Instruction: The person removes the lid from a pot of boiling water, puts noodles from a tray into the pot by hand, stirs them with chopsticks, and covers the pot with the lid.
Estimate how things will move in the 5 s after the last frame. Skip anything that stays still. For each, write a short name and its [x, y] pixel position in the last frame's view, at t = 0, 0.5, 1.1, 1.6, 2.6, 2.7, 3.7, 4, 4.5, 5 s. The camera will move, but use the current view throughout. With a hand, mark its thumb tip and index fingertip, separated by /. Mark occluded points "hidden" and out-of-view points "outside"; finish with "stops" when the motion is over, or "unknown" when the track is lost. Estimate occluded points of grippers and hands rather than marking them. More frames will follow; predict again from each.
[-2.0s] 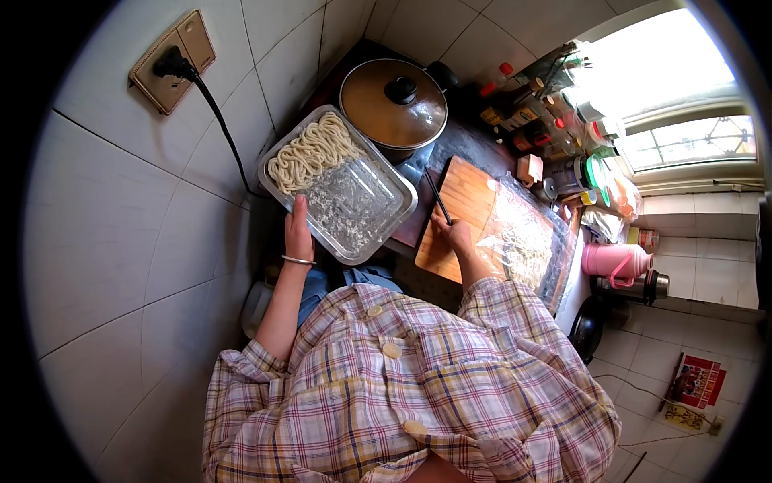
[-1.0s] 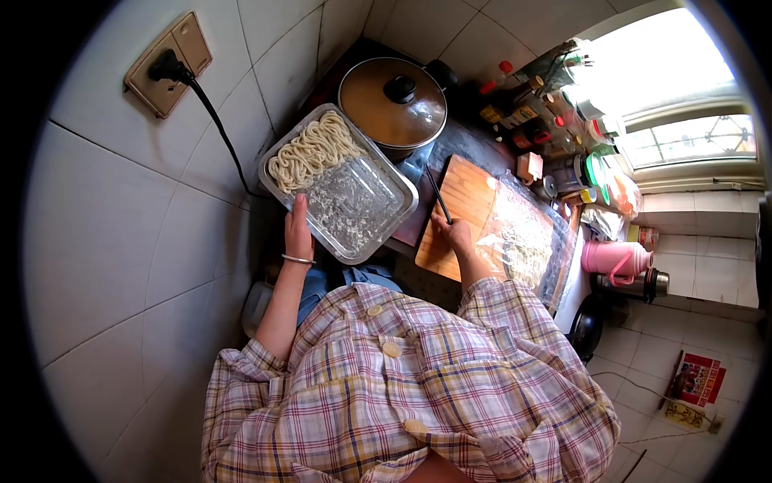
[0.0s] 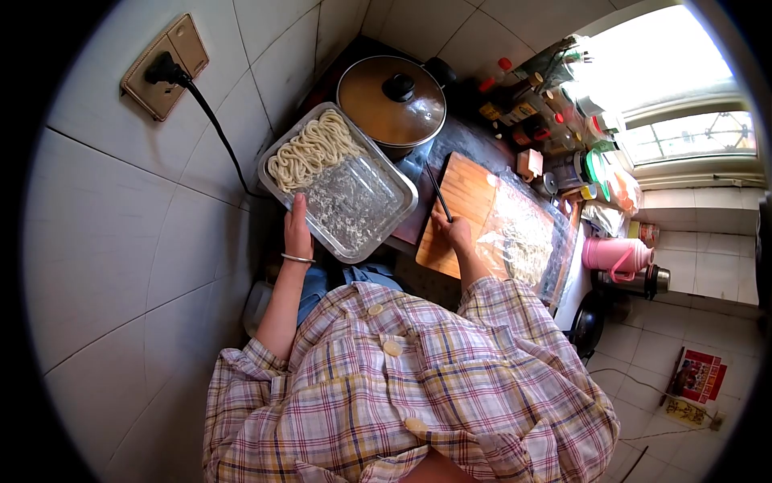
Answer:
pair of black chopsticks: [438, 193] [439, 194] [438, 194] [441, 195] [482, 207] [479, 201] [480, 136] [480, 114] [482, 110] hidden
right hand: [434, 214]/[446, 231] [434, 215]/[445, 230] [435, 216]/[444, 231] [437, 215]/[446, 231] [504, 212]/[507, 209] [495, 203]/[496, 199] [458, 112]/[458, 112] [399, 88]/[414, 78] [392, 93]/[410, 80] [390, 95]/[408, 80]

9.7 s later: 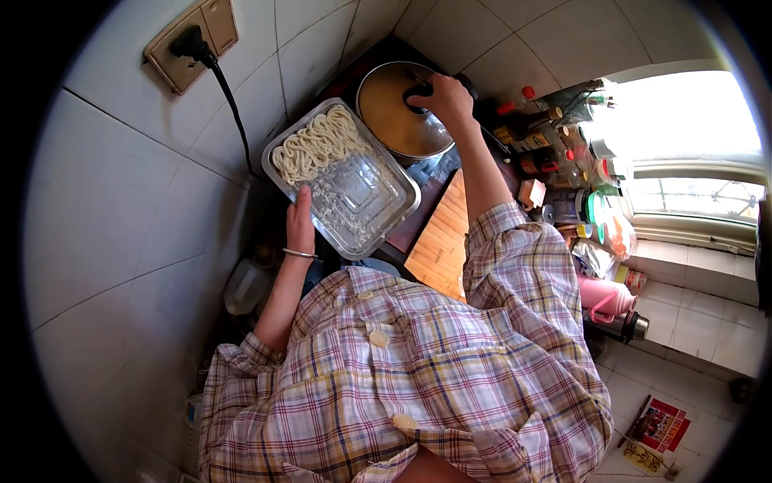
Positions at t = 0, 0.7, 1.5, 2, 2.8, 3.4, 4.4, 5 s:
rectangular metal tray: [341, 179] [342, 179] [338, 181] [336, 186] [346, 186] [351, 196] [355, 199] [360, 206]
glass pot lid with black knob: [408, 109] [408, 108] [433, 90] [425, 93] [471, 173] [443, 197] stops
pair of black chopsticks: [495, 138] [492, 138] [464, 69] [461, 69] [479, 165] [369, 140] [435, 92] [389, 141]
bunch of thick white noodles: [318, 144] [318, 144] [317, 144] [319, 143] [322, 145] [329, 146] [399, 110] [372, 158]
left hand: [303, 189]/[313, 182] [304, 188]/[313, 181] [299, 186]/[313, 181] [298, 186]/[312, 180] [300, 184]/[315, 178] [327, 198]/[335, 192] [329, 203]/[337, 203] [333, 206]/[341, 204]
right hand: [411, 103]/[432, 91] [410, 100]/[432, 88] [449, 68]/[459, 79] [448, 71]/[459, 93] [474, 161]/[490, 168] [352, 158]/[385, 131] [412, 91]/[415, 88] [378, 149]/[385, 136]

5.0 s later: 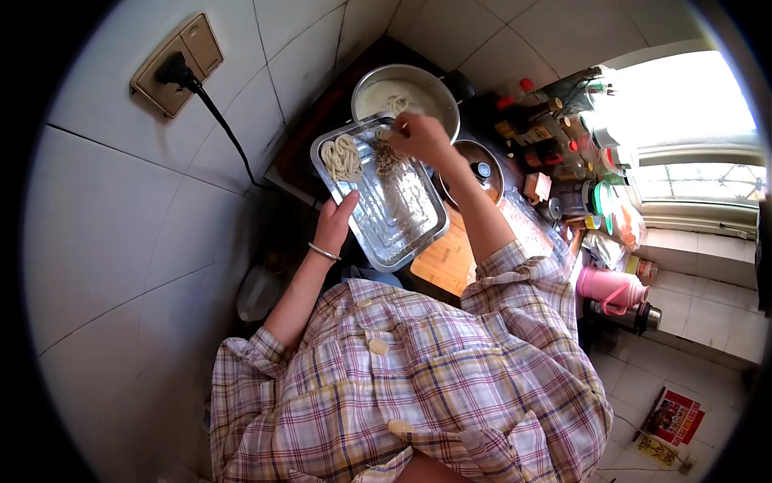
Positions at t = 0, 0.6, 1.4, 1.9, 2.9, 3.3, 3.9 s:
rectangular metal tray: [380, 193] [382, 196] [390, 200] [372, 197] [359, 189] [364, 186] [363, 183]
pair of black chopsticks: [407, 130] [352, 151] [435, 122] [446, 87] [424, 104] [415, 103] [453, 109]
bunch of thick white noodles: [388, 150] [344, 157] [391, 137] [418, 117] stops
left hand: [354, 193]/[361, 193] [362, 192]/[367, 191] [369, 203]/[374, 200] [349, 207]/[356, 204] [331, 207]/[331, 196] [335, 203]/[335, 193] [334, 201]/[335, 190]
right hand: [396, 138]/[402, 126] [348, 170]/[358, 140] [409, 116]/[407, 113] [436, 89]/[441, 92] [437, 86]/[432, 96] [414, 99]/[414, 98] [453, 99]/[454, 105]

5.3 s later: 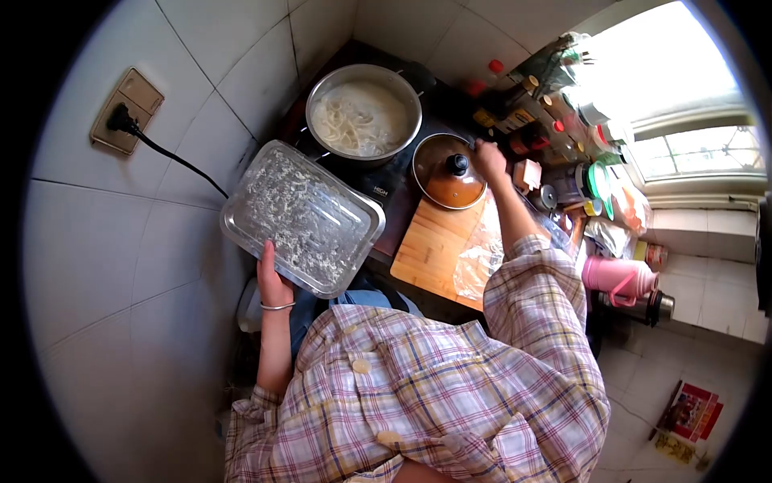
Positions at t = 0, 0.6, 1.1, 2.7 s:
rectangular metal tray: [303, 219] [299, 222] [286, 227] [466, 230]
glass pot lid with black knob: [450, 170] [438, 111] [367, 104] [210, 94]
pair of black chopsticks: [479, 145] [466, 131] [450, 116] [462, 302]
left hand: [266, 243]/[274, 229] [264, 247]/[273, 234] [254, 254]/[263, 243] [321, 221]/[332, 216]
right hand: [468, 148]/[477, 147] [450, 107]/[469, 100] [365, 95]/[391, 84] [468, 283]/[460, 288]

